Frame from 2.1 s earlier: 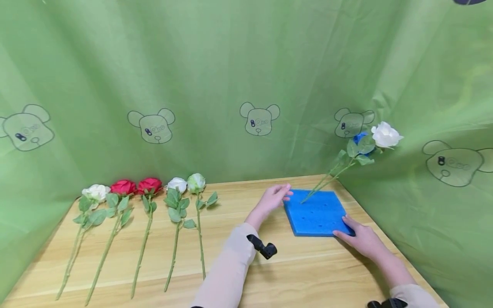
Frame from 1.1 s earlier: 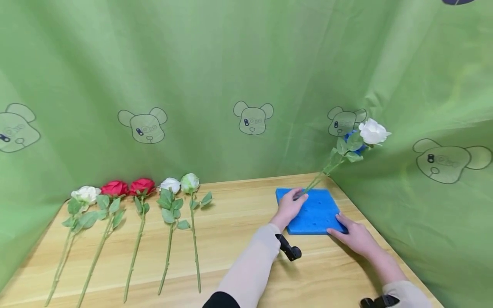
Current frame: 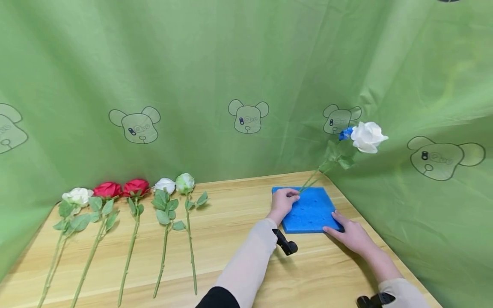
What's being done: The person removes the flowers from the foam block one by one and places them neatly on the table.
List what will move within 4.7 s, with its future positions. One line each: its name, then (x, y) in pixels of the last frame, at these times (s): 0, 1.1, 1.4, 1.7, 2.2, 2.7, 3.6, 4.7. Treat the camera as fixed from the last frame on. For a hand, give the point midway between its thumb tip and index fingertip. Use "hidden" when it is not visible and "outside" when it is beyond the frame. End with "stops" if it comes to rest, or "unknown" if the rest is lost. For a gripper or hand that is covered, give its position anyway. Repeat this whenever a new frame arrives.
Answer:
white artificial rose: (336, 161) (311, 147) (312, 148) (309, 141) (297, 155) (290, 167) (262, 186) (227, 209)
left hand: (311, 194) (307, 191) (310, 190) (314, 191) (314, 207) (309, 221) (284, 243) (254, 252)

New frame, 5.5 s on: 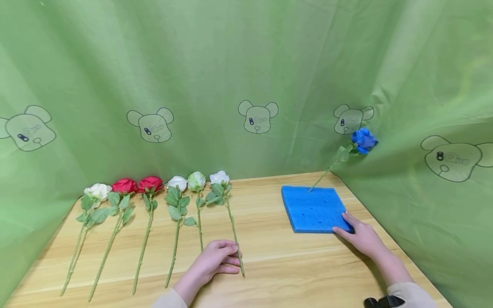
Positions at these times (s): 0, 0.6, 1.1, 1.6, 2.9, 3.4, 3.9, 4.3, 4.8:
blue artificial rose: (342, 157) (342, 157) (342, 157) (342, 157) (342, 157) (342, 157) (338, 156) (342, 160) (348, 171)
left hand: (251, 245) (244, 235) (255, 206) (275, 183) (315, 175) (319, 181) (327, 185) stops

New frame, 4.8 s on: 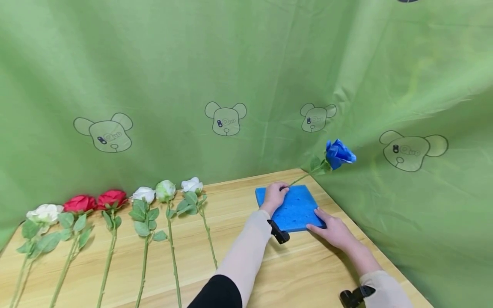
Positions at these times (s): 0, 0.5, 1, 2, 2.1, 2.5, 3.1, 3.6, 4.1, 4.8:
blue artificial rose: (317, 168) (307, 164) (305, 164) (269, 160) (267, 161) (259, 167) (246, 177) (232, 192) (231, 205) (229, 206)
left hand: (300, 186) (299, 185) (299, 183) (292, 194) (291, 196) (287, 204) (279, 214) (265, 222) (259, 223) (253, 231)

